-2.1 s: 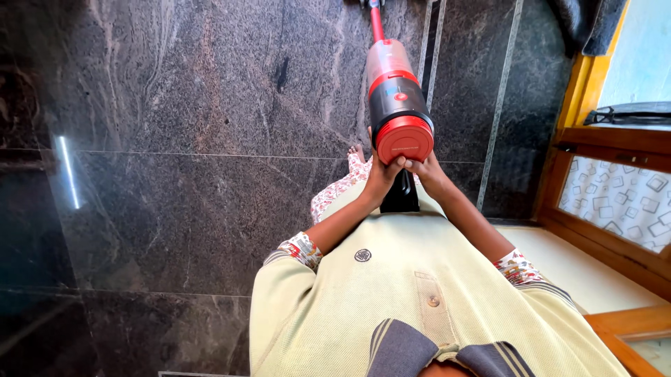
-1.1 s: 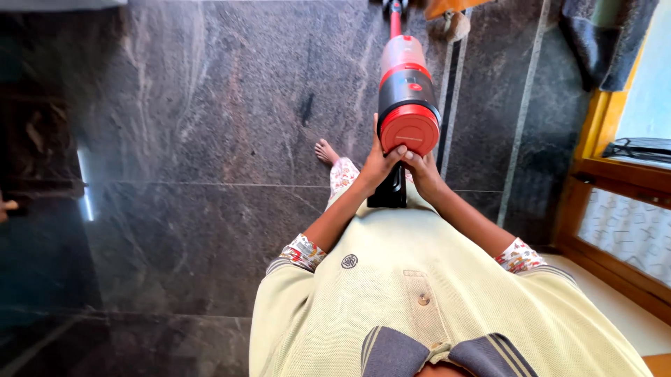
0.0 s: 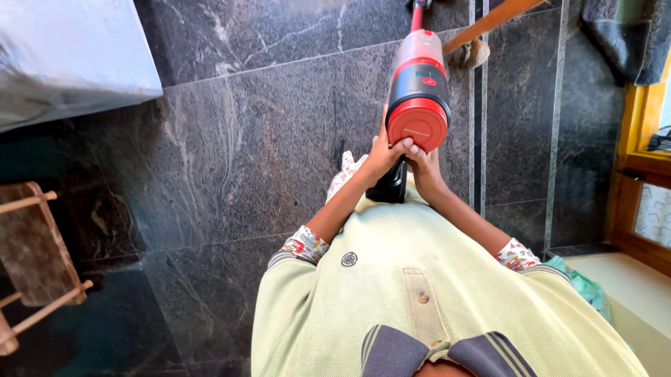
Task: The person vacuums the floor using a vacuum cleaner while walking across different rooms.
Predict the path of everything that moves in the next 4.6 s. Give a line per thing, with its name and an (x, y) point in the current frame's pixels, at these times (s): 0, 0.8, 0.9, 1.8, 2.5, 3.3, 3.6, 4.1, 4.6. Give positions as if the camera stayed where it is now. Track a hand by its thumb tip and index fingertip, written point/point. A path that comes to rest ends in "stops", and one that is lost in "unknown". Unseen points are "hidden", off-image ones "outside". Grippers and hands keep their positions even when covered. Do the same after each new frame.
red and black stick vacuum cleaner: (419, 79) (367, 16) (361, 13) (287, 39) outside outside outside outside outside
left hand: (413, 140)/(388, 101) (339, 78)/(335, 41) (331, 76)/(327, 37) (250, 86)/(264, 46) (196, 13)/outside outside outside outside outside
right hand: (413, 147)/(411, 130) (336, 80)/(344, 70) (327, 79)/(339, 69) (242, 92)/(272, 82) (191, 21)/(229, 26) outside outside outside outside

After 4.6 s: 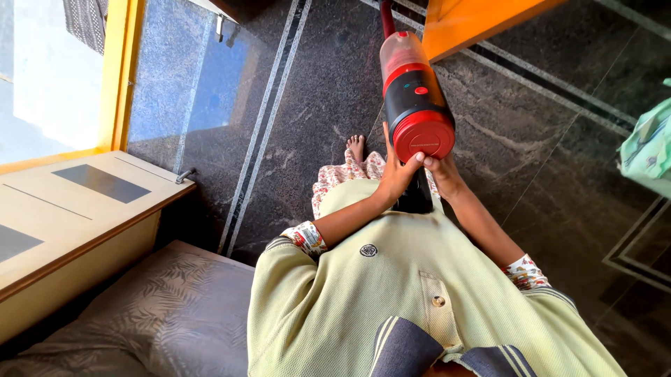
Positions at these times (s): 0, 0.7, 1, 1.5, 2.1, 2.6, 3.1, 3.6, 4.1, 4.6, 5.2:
red and black stick vacuum cleaner: (411, 86) (454, 29) (449, 11) outside outside outside outside outside outside (415, 30) outside
left hand: (423, 153)/(382, 123) (489, 89)/(433, 82) (486, 71)/(431, 67) (436, 30)/(422, 30) outside outside outside (385, 7)/outside (430, 52)/(367, 36) (465, 91)/(395, 78) (424, 44)/(362, 38)
right hand: (425, 159)/(421, 137) (493, 96)/(481, 70) (491, 77)/(475, 55) (444, 18)/(428, 1) outside outside outside (393, 10)/(372, 8) (435, 53)/(411, 48) (468, 88)/(440, 79) (427, 45)/(409, 37)

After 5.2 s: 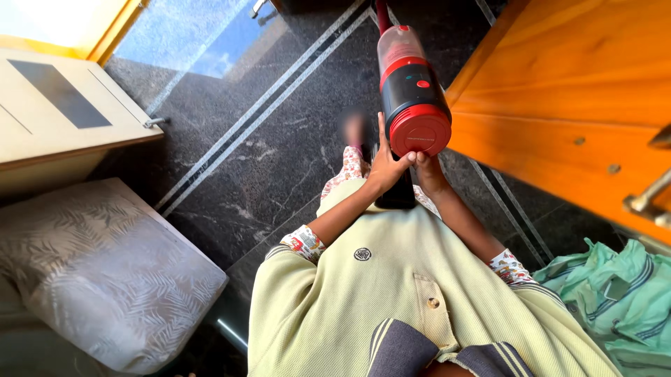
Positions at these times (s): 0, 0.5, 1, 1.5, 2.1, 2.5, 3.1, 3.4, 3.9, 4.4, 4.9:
red and black stick vacuum cleaner: (409, 82) (400, 6) outside (395, 32) (424, 118) (422, 132) (401, 81) (387, 49) (380, 36) (407, 94) (430, 146)
left hand: (419, 154)/(374, 114) (406, 85)/(364, 49) (395, 69)/(358, 37) (401, 109)/(360, 68) (448, 188)/(395, 149) (445, 204)/(396, 164) (417, 152)/(404, 130) (401, 123)/(389, 102) (398, 111)/(355, 80) (429, 163)/(381, 130) (458, 207)/(406, 175)
right hand: (422, 154)/(413, 132) (408, 82)/(404, 66) (401, 72)/(396, 59) (405, 108)/(396, 93) (449, 184)/(433, 161) (447, 198)/(432, 175) (421, 150)/(412, 131) (405, 117)/(398, 103) (399, 105)/(390, 90) (434, 160)/(420, 139) (463, 206)/(443, 182)

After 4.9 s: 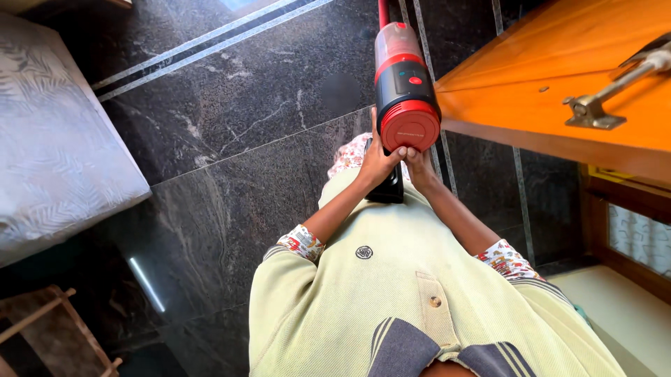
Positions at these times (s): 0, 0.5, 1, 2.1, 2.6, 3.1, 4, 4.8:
red and black stick vacuum cleaner: (403, 79) (388, 119) (393, 159) (417, 196) (392, 150) (380, 111) (362, 6) outside
left hand: (408, 149)/(369, 108) (392, 188)/(356, 145) (399, 223)/(362, 182) (437, 259)/(425, 237) (408, 214)/(397, 190) (393, 180)/(359, 146) (376, 80)/(338, 53) (351, 59)/(317, 29)
right hand: (413, 152)/(403, 130) (397, 188)/(388, 165) (405, 225)/(394, 201) (438, 255)/(434, 228) (412, 213)/(410, 187) (399, 175)/(397, 154) (380, 78)/(373, 65) (357, 60)/(352, 47)

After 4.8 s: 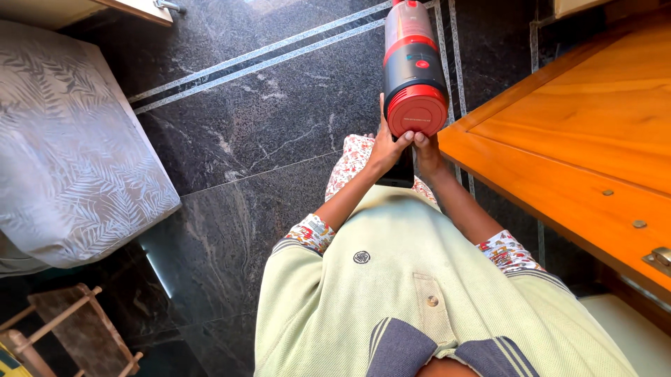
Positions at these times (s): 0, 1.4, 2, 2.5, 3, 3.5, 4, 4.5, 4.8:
red and black stick vacuum cleaner: (411, 61) (413, 189) (410, 227) (440, 251) (470, 270) (448, 243) (414, 213) (400, 189) (391, 163)
left hand: (414, 133)/(378, 93) (423, 249)/(383, 204) (423, 287)/(385, 242) (466, 301)/(420, 271) (502, 317)/(452, 290) (479, 294)/(459, 268) (441, 262)/(426, 240) (429, 243)/(399, 219) (423, 216)/(412, 196)
right hand: (421, 134)/(412, 115) (428, 248)/(415, 221) (428, 283)/(417, 257) (471, 302)/(454, 274) (509, 320)/(486, 291) (483, 293)/(472, 262) (447, 267)/(436, 238) (435, 242)/(426, 215) (431, 218)/(418, 194)

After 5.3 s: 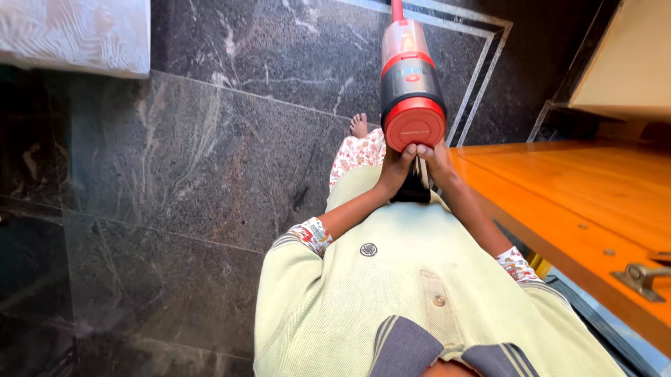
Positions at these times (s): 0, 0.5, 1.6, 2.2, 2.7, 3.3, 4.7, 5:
red and black stick vacuum cleaner: (409, 75) (409, 28) outside outside outside outside outside outside
left hand: (412, 145)/(408, 130) (415, 103)/(412, 91) outside outside outside outside outside outside
right hand: (421, 147)/(412, 131) (422, 102)/(415, 86) outside outside outside outside outside outside

